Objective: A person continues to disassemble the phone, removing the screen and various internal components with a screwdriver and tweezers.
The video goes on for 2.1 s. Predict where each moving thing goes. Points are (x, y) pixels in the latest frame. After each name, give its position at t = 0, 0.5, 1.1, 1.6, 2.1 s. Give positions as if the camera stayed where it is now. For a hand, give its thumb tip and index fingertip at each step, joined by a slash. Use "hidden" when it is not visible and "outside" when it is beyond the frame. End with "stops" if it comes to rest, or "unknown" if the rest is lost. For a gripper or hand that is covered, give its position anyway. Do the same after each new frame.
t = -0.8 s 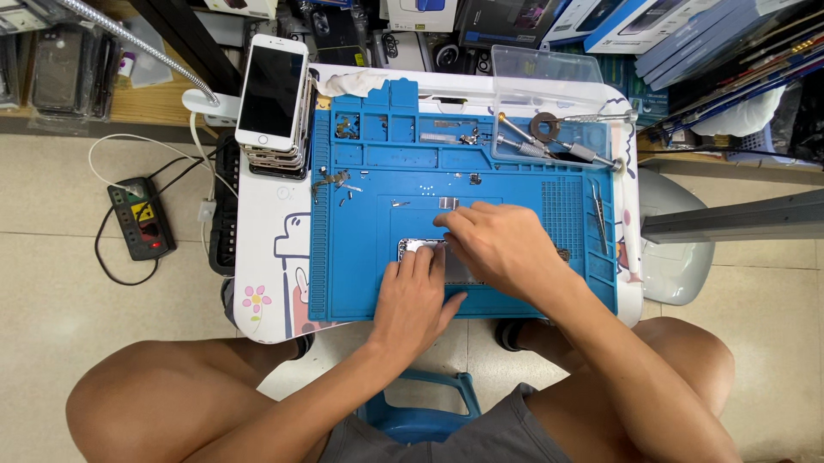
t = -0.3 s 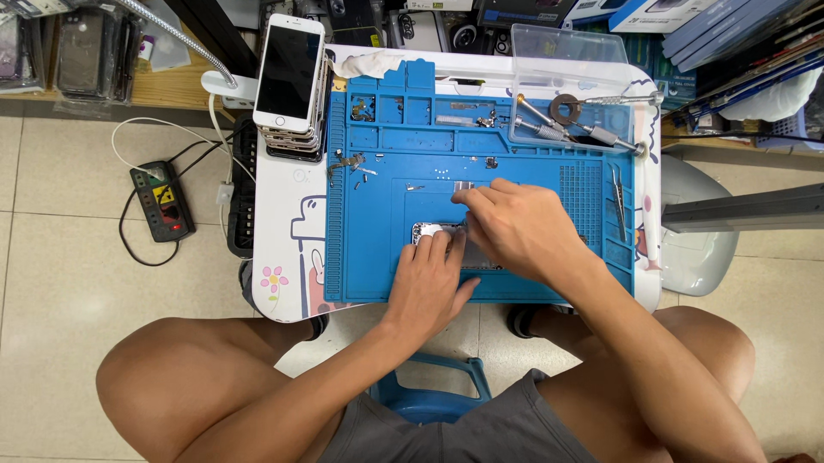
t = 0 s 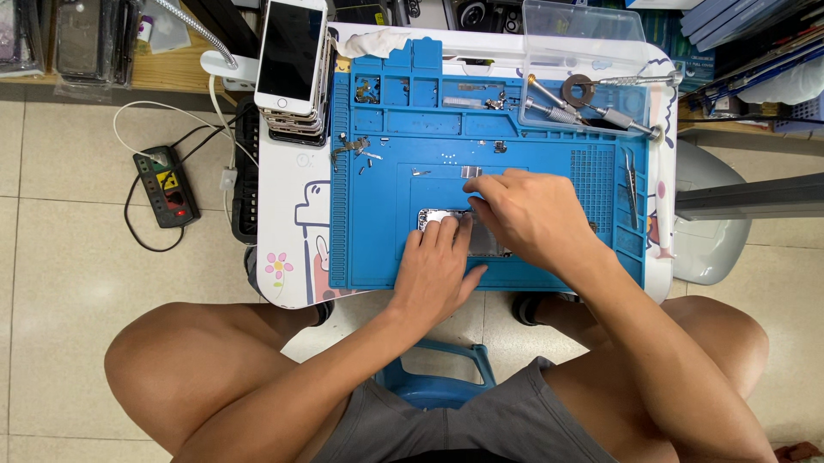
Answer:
blue-handled precision screwdriver: hidden (486, 206) (568, 166) (653, 99) (633, 107)
right hand: (476, 196)/(478, 194) (490, 193)/(488, 189) (560, 159)/(560, 150) (663, 111)/(663, 97) (642, 114)/(636, 99)

